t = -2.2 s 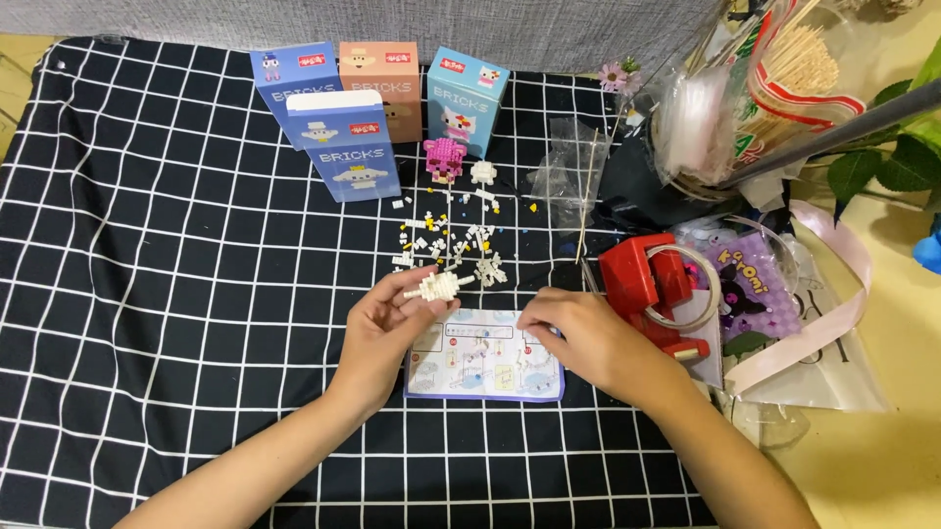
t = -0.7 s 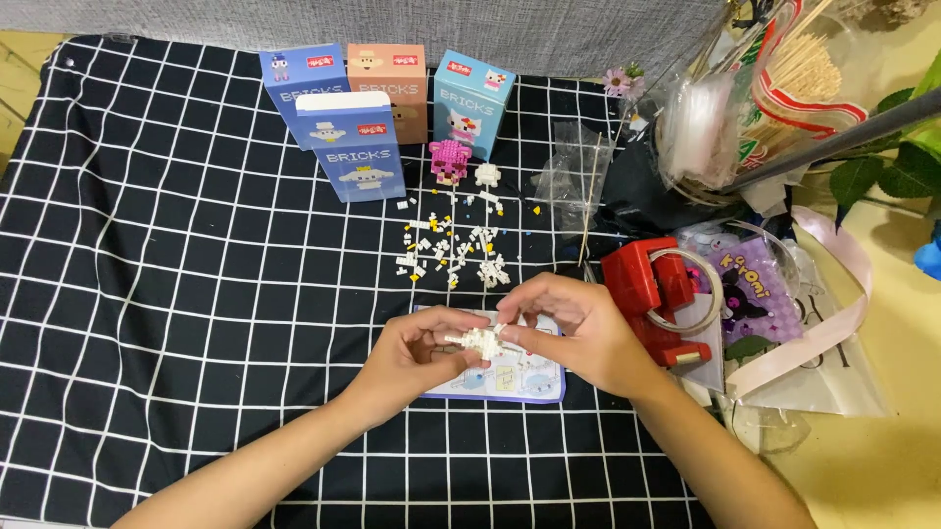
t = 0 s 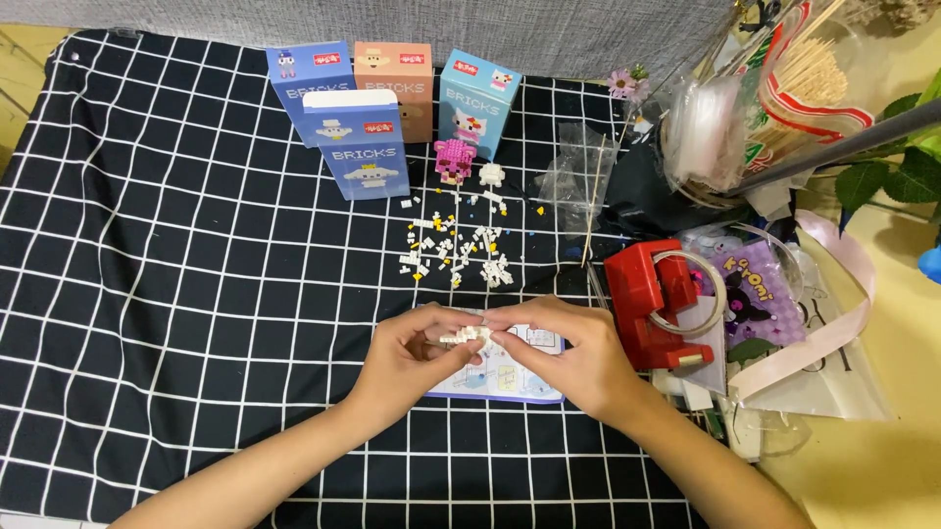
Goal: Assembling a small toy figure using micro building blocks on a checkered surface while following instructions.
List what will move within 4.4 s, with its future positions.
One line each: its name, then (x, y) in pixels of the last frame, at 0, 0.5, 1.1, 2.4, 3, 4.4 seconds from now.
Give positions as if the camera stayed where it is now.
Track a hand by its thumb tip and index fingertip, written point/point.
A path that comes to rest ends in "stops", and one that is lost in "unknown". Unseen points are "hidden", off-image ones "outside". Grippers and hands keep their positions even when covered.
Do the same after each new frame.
left hand: (484, 350)/(489, 317) (477, 352)/(478, 321) (477, 354)/(473, 333) (477, 353)/(482, 318) (479, 343)/(488, 317) (479, 352)/(474, 324)
right hand: (497, 339)/(483, 320) (484, 343)/(481, 327) (484, 346)/(497, 312) (492, 342)/(479, 336) (493, 345)/(477, 342) (486, 351)/(488, 329)

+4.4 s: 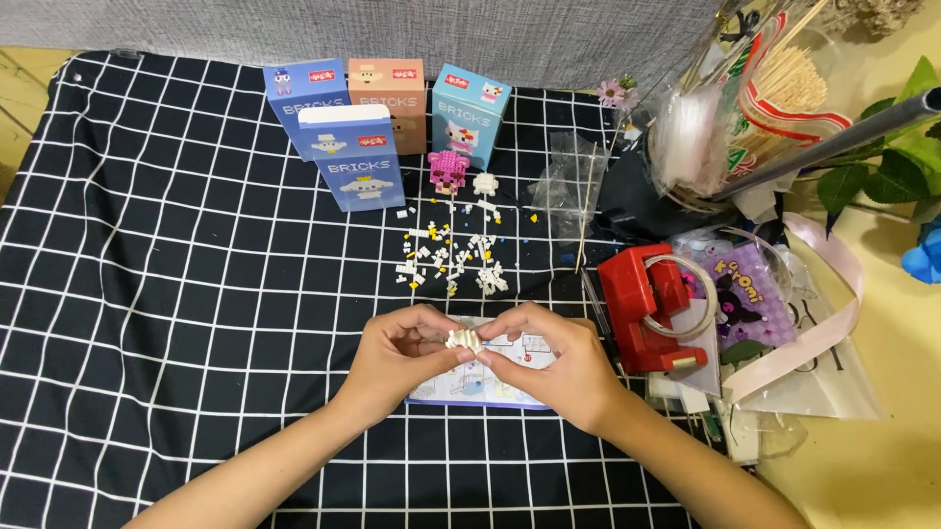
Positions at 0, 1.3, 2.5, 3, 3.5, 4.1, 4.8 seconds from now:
white micro-brick figure assembly: (465, 339) (455, 328) (440, 317) (433, 309) (438, 308) (454, 324) (463, 336)
left hand: (474, 359)/(469, 332) (461, 331)/(469, 322) (446, 319)/(452, 304) (439, 308)/(444, 298) (441, 305)/(449, 300) (457, 331)/(463, 310) (472, 349)/(476, 323)
right hand: (481, 357)/(482, 335) (511, 326)/(501, 314) (520, 360)/(521, 364) (536, 333)/(527, 335) (539, 330)/(528, 328) (515, 328)/(515, 332) (488, 341)/(473, 343)

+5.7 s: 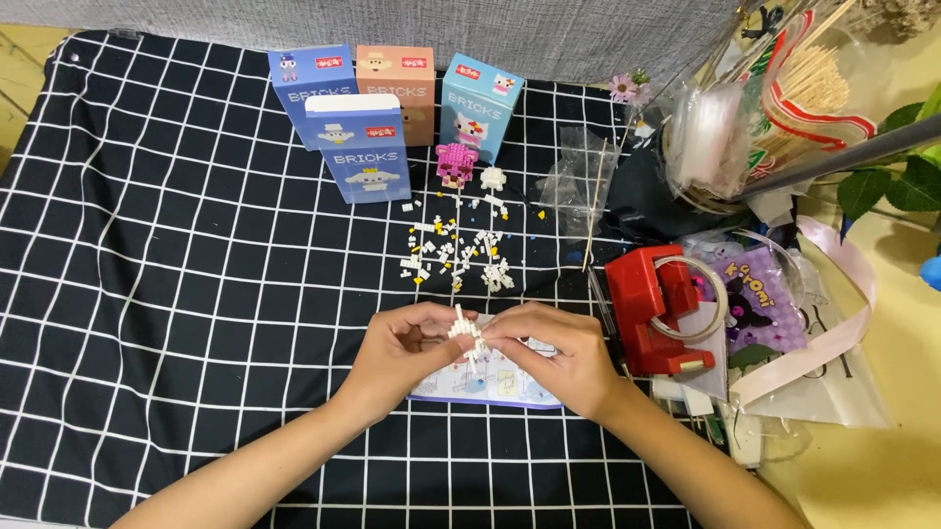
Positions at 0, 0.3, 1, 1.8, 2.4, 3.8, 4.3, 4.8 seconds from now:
white micro-brick figure assembly: (466, 335) (466, 336) (466, 335) (469, 366) (469, 370) (465, 357) (474, 367) (473, 372)
left hand: (478, 346)/(479, 319) (476, 346)/(477, 321) (477, 350)/(477, 321) (470, 368)/(475, 350) (472, 372)/(477, 356) (469, 362)/(466, 347) (468, 368)/(471, 361) (469, 371)/(470, 366)
right hand: (492, 337)/(483, 343) (493, 337)/(483, 343) (488, 352)/(480, 343) (489, 379)/(494, 376) (487, 382)/(495, 379) (487, 375)/(484, 335) (484, 375)/(481, 348) (485, 375)/(483, 353)

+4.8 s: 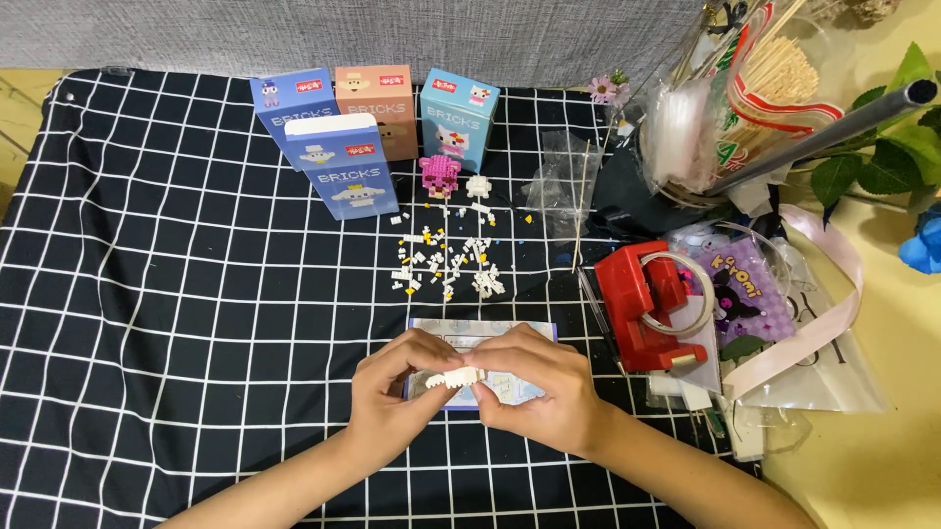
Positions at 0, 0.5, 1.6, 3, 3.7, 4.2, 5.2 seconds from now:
white micro-brick figure assembly: (459, 378) (461, 372) (472, 373) (469, 361) (469, 371) (461, 391) (477, 412)
left hand: (456, 377)/(456, 372) (465, 381)/(460, 362) (461, 387)/(462, 363) (468, 390)/(462, 342) (464, 396)/(463, 354) (457, 400)/(458, 370) (462, 420)/(456, 398)
right hand: (471, 381)/(466, 358) (476, 377)/(469, 355) (487, 379)/(479, 354) (488, 362)/(468, 339) (475, 397)/(474, 351) (482, 401)/(476, 384) (488, 422)/(484, 397)

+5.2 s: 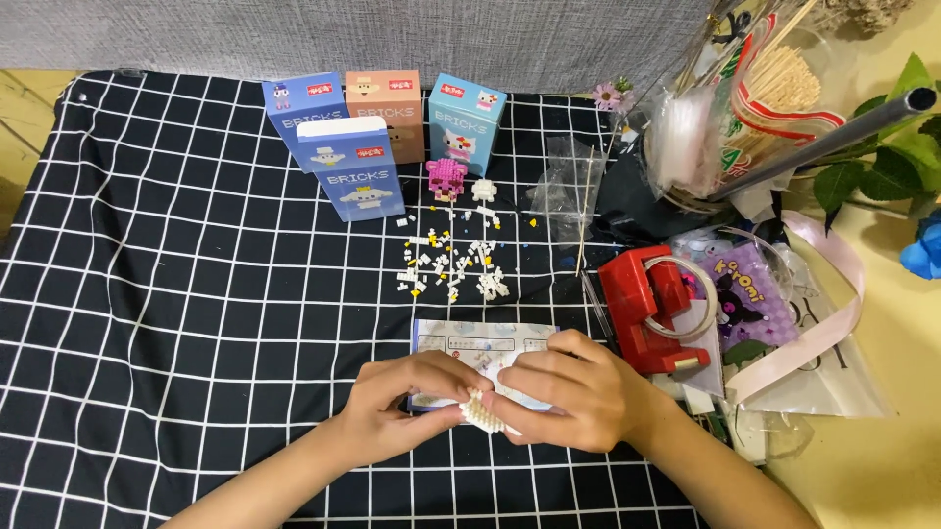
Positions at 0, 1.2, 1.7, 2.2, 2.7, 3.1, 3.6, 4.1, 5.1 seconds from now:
white micro-brick figure assembly: (484, 411) (470, 362) (467, 360) (465, 353) (463, 362) (468, 357) (470, 374) (470, 381) (474, 384)
left hand: (469, 419)/(463, 397) (475, 376)/(472, 356) (474, 375)/(471, 355) (474, 365)/(474, 350) (473, 372)/(471, 360) (460, 377)/(456, 351) (455, 384)/(458, 364) (466, 389)/(467, 372) (466, 392)/(470, 372)
right hand: (494, 421)/(490, 397) (487, 384)/(479, 354) (482, 369)/(474, 353) (482, 363)/(474, 348) (477, 372)/(474, 357) (484, 370)/(482, 352) (493, 378)/(483, 369) (478, 380)/(473, 367) (481, 385)/(476, 373)

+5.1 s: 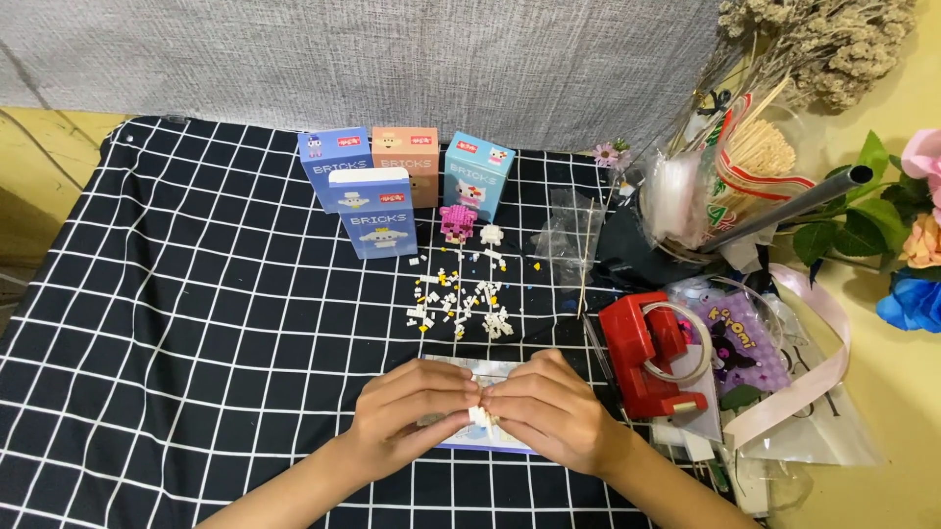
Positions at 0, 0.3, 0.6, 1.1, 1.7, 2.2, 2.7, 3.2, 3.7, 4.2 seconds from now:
white micro-brick figure assembly: (481, 414) (483, 415) (474, 406) (478, 408) (479, 417) (485, 426) (478, 401) (478, 399) (502, 372) (485, 380)
left hand: (474, 421)/(478, 401) (473, 423)/(476, 397) (472, 415)/(471, 392) (476, 426)/(476, 396) (478, 436)/(476, 408) (478, 440)/(481, 415) (472, 421)/(467, 392) (471, 420)/(466, 388) (466, 387)/(464, 343) (469, 401)/(482, 358)
right hand: (487, 417)/(483, 404) (490, 419)/(491, 402) (484, 418)/(482, 394) (486, 419)/(484, 393) (484, 431)/(489, 404) (487, 429)/(489, 414) (491, 415)/(495, 385) (490, 421)/(500, 396) (510, 391)/(513, 366) (496, 385)/(481, 372)

